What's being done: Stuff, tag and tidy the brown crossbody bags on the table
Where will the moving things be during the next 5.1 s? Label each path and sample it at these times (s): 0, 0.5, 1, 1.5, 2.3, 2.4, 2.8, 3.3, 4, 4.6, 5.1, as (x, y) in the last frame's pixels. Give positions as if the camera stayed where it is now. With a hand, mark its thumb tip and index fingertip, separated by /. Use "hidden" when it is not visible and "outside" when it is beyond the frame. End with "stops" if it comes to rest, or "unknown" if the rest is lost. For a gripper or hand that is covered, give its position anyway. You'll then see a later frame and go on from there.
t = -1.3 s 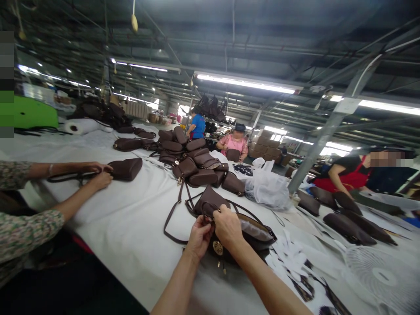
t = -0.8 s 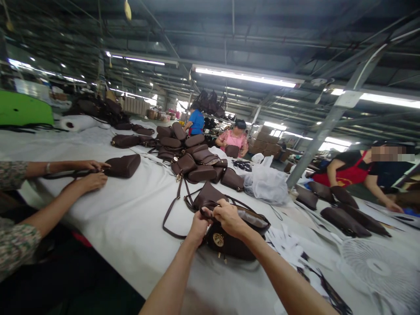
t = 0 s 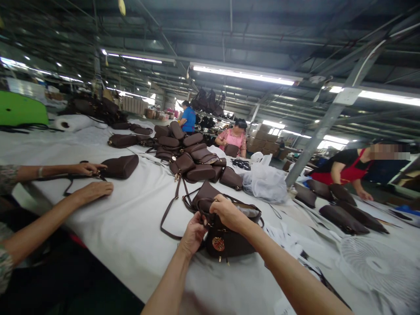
brown crossbody bag with gold medallion: (233, 234) (229, 236) (228, 240) (231, 248) (232, 248) (232, 247) (222, 253) (204, 251) (216, 249) (219, 253) (219, 250)
left hand: (206, 229)/(206, 218) (213, 219)/(213, 208) (212, 217)/(215, 205) (208, 224)/(209, 219) (214, 239)/(213, 214) (217, 235)/(216, 217) (207, 236)/(211, 227) (190, 226)/(194, 219) (196, 219)/(196, 209) (196, 225)/(193, 221) (196, 217)/(193, 216)
right hand: (219, 209)/(212, 213) (225, 177)/(212, 181) (224, 182)/(213, 189) (247, 212)/(238, 195) (254, 226)/(244, 211) (252, 221)/(244, 205) (227, 181)/(224, 173) (201, 175)/(199, 168) (194, 220)/(184, 210) (197, 210)/(199, 216) (194, 212)/(196, 215)

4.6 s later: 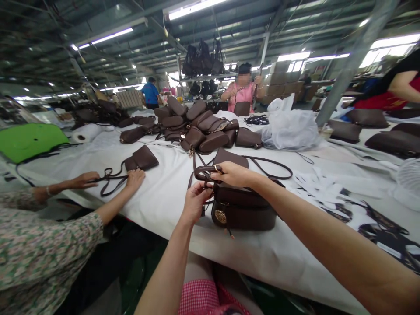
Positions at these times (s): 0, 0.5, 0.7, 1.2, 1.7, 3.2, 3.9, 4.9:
left hand: (214, 189)/(211, 187) (213, 183)/(211, 183) (214, 185)/(213, 183) (216, 181)/(219, 180) (212, 183)/(214, 181) (206, 187)/(207, 185) (209, 189)/(206, 190) (215, 191)/(215, 186)
right hand: (212, 176)/(216, 181) (210, 179)/(213, 182) (209, 174)/(211, 180) (211, 172)/(216, 175) (205, 147)/(209, 149) (226, 151)/(232, 158) (208, 190)/(208, 187) (204, 133)/(208, 148)

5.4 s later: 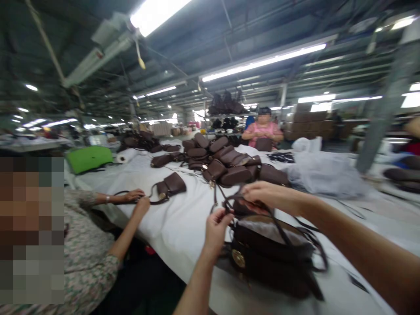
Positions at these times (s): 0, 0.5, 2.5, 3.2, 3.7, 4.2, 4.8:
brown crossbody bag with gold medallion: (270, 256) (264, 246) (269, 260) (271, 257) (272, 254) stops
right hand: (247, 205)/(254, 211) (243, 191)/(241, 202) (236, 231)/(236, 229) (240, 223)/(237, 222) (244, 232)/(238, 227) (246, 227)/(242, 225) (248, 229)/(242, 228)

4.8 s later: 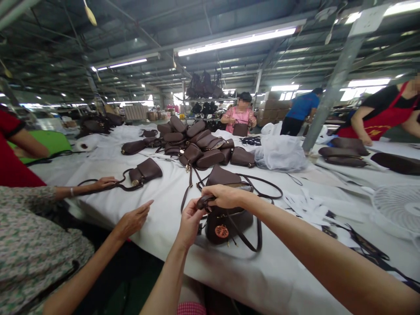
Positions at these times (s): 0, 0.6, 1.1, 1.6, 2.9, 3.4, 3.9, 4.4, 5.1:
brown crossbody bag with gold medallion: (230, 221) (231, 219) (227, 220) (225, 221) (222, 223) (218, 225) (214, 228) (214, 231) (204, 225)
left hand: (205, 208)/(204, 202) (208, 203)/(212, 201) (205, 201)/(211, 200) (196, 192)/(203, 195) (188, 179)/(194, 187) (200, 191)/(204, 178) (174, 160)/(179, 170) (187, 173)/(189, 174) (193, 173)/(194, 182)
right hand: (210, 205)/(205, 205) (202, 172)/(209, 172) (195, 162)/(198, 161) (204, 162)/(204, 163) (210, 184)/(212, 187) (192, 186)/(200, 193) (195, 191)/(197, 195) (187, 196)/(186, 199) (226, 181)/(229, 188)

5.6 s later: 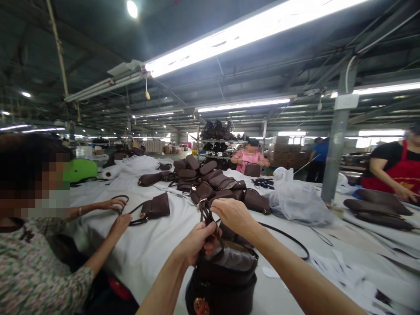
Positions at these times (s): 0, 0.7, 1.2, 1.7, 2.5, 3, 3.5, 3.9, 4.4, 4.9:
brown crossbody bag with gold medallion: (222, 282) (227, 278) (228, 284) (227, 278) (229, 279) (227, 267) (230, 266) (229, 265) (230, 265) (226, 262)
left hand: (218, 222)/(219, 235) (216, 220)/(214, 227) (198, 211)/(200, 219) (218, 215)/(216, 228) (236, 244)/(225, 243) (227, 228)/(215, 231) (226, 226)/(217, 230) (226, 227)/(216, 231) (223, 227)/(214, 232) (220, 226)/(212, 233)
right hand: (212, 207)/(215, 212) (220, 212)/(221, 220) (230, 228)/(223, 226) (231, 221)/(238, 228) (236, 228)/(218, 210) (301, 253)/(299, 255) outside outside outside outside

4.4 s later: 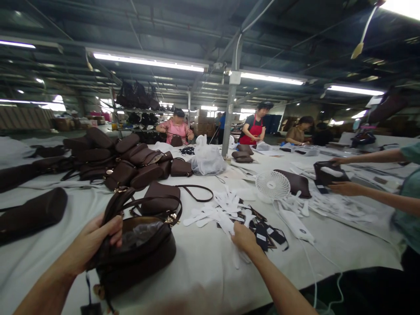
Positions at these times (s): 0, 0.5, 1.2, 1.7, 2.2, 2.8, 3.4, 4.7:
brown crossbody bag with gold medallion: (136, 255) (132, 255) (123, 273) (130, 251) (136, 234) (126, 273) (126, 272) (123, 278)
white paper strip: (229, 228) (226, 238) (130, 222) (125, 221) (120, 220) (129, 242) (118, 226) (124, 222)
left hand: (125, 218)/(115, 228) (120, 219)/(112, 231) (117, 217)/(118, 218) (133, 227)/(137, 203) (128, 242)/(103, 204) (114, 218)/(127, 214) (126, 223)/(132, 228) (117, 223)/(121, 234)
right hand: (238, 236)/(236, 231) (240, 238)/(233, 231) (133, 226)/(138, 236) unknown

